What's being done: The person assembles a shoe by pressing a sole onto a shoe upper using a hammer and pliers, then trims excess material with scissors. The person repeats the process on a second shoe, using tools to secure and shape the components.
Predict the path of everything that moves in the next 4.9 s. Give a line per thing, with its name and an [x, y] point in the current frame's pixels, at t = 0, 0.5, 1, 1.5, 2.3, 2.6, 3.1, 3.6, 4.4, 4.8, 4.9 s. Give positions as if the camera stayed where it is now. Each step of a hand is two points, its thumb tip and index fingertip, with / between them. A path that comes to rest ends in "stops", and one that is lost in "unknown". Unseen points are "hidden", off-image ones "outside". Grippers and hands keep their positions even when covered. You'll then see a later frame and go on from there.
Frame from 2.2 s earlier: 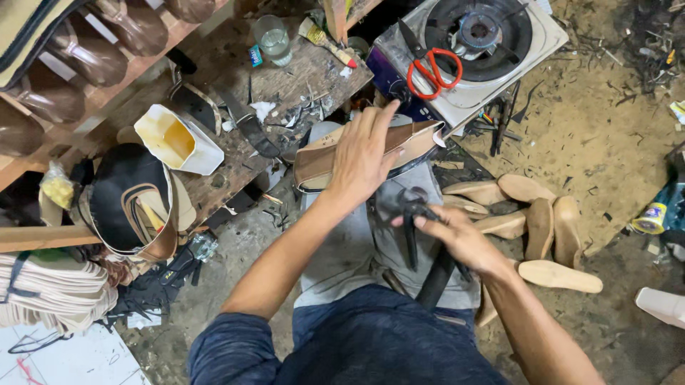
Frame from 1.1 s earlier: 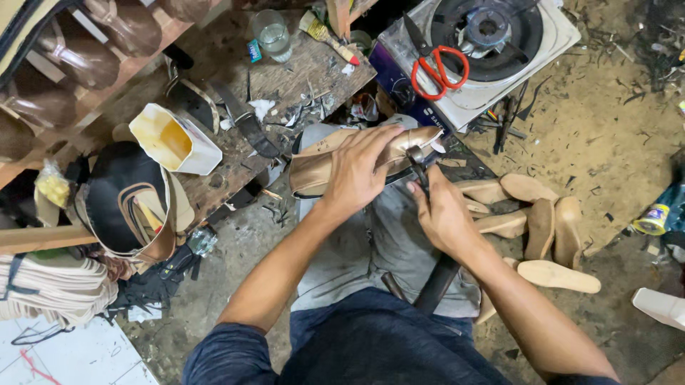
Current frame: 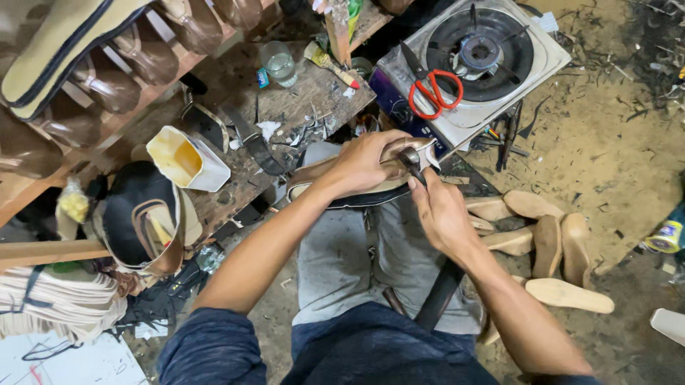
bronze shoe upper on a wooden last: [362, 171] [382, 137] [369, 166] [377, 183] [374, 160] [374, 159] [367, 160] [367, 172] [357, 160] [365, 163] [365, 164]
black metal lasting pliers: [418, 175] [445, 200] [387, 220] [394, 233] [365, 206] [358, 204] [366, 194] [358, 282] [360, 288] stops
left hand: [402, 175]/[410, 139] [382, 143]/[361, 102] [331, 195]/[319, 173] [343, 230]/[344, 206] [329, 198]/[326, 168] [337, 180]/[339, 158] [334, 197]/[324, 163] [329, 211]/[321, 178] [348, 186]/[346, 161] [358, 189]/[354, 165] [362, 187]/[355, 164]
right hand: [421, 185]/[420, 184] [447, 193]/[435, 196] [376, 233]/[375, 230] [381, 260]/[388, 254] [357, 221]/[369, 214] [355, 218]/[364, 209] [359, 213]/[369, 205] [366, 254]/[371, 235] [400, 220]/[396, 204] [417, 204]/[413, 200] [406, 215]/[408, 197]

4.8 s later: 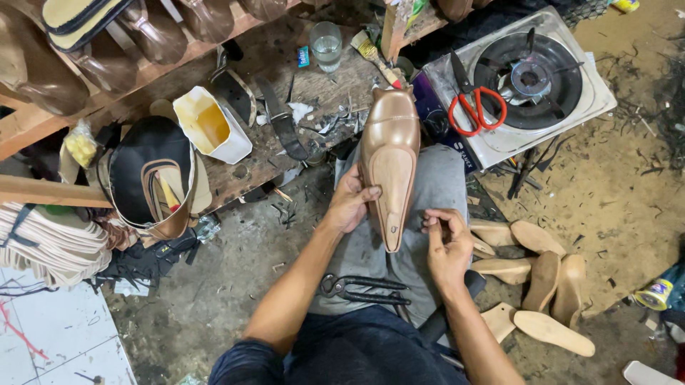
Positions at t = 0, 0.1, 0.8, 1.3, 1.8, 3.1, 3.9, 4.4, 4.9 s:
bronze shoe upper on a wooden last: [390, 166] [390, 167] [432, 208] [432, 208] [426, 203] [626, 76] [604, 50] [579, 59] [459, 159]
left hand: [378, 190]/[377, 165] [382, 189]/[378, 164] [424, 168]/[423, 141] [400, 144]/[401, 115] [387, 135]/[389, 112] [356, 191]/[363, 182] [360, 191]/[368, 182] [358, 191]/[367, 182] [385, 166]/[391, 144]
right hand: [434, 218]/[430, 213] [422, 227]/[427, 209] [467, 226]/[416, 219] [468, 232]/[422, 224] [464, 235]/[429, 219] [634, 41]/[651, 38] [610, 72]/[607, 34] [593, 79]/[614, 45] [492, 186]/[497, 166]

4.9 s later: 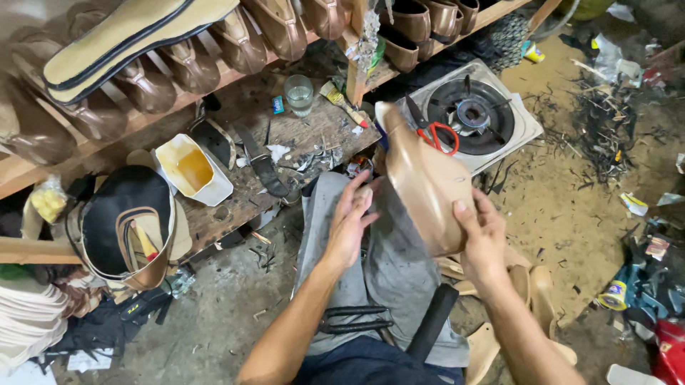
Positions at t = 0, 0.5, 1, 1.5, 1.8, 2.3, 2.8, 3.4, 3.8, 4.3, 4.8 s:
bronze shoe upper on a wooden last: [426, 184] [347, 205] [345, 209] [329, 213] [340, 227] [397, 194] [417, 188] [403, 205] [413, 199] [414, 201] [413, 190]
black metal lasting pliers: [351, 320] [351, 320] [351, 320] [354, 337] [423, 284] [478, 244] [471, 199] [470, 206] [478, 203] [461, 242] [444, 224]
left hand: [362, 195]/[365, 176] [308, 185]/[361, 179] [306, 192]/[359, 185] [305, 201]/[341, 183] [336, 210]/[349, 183] [407, 190]/[394, 150] [419, 178]/[418, 144] [430, 205]/[434, 171] [424, 192]/[429, 158] [425, 209]/[433, 175] [424, 205]/[431, 154]
right hand: [458, 204]/[459, 187] [402, 326]/[408, 318] [390, 323]/[401, 318] [365, 342]/[369, 327] [440, 301]/[424, 289] [456, 244]/[472, 254] [449, 198]/[457, 188] [446, 202]/[462, 190] [455, 208]/[466, 209] [467, 242]/[451, 247] [437, 218]/[431, 231]

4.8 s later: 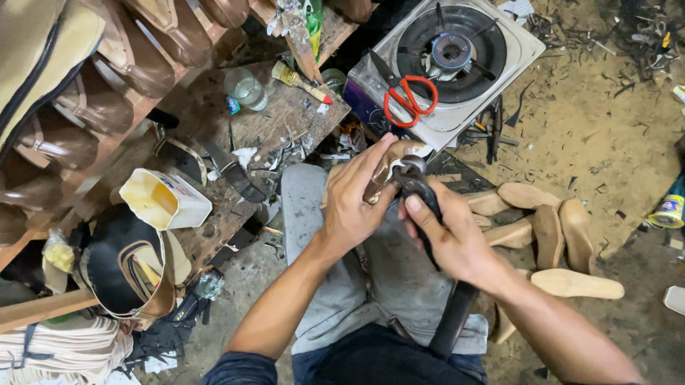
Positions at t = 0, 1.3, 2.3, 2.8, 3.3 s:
bronze shoe upper on a wooden last: [375, 176] [372, 179] [371, 185] [371, 192] [372, 196]
black metal lasting pliers: [423, 201] [438, 190] [468, 164] [464, 172] [458, 177]
left hand: [394, 187]/[383, 133] [401, 176]/[406, 131] [401, 174]/[398, 124] [387, 162]/[390, 132] [388, 161]/[397, 138]
right hand: [408, 201]/[407, 214] [418, 185]/[425, 195] [448, 186]/[448, 170] [447, 187]/[446, 173] [445, 189]/[444, 176]

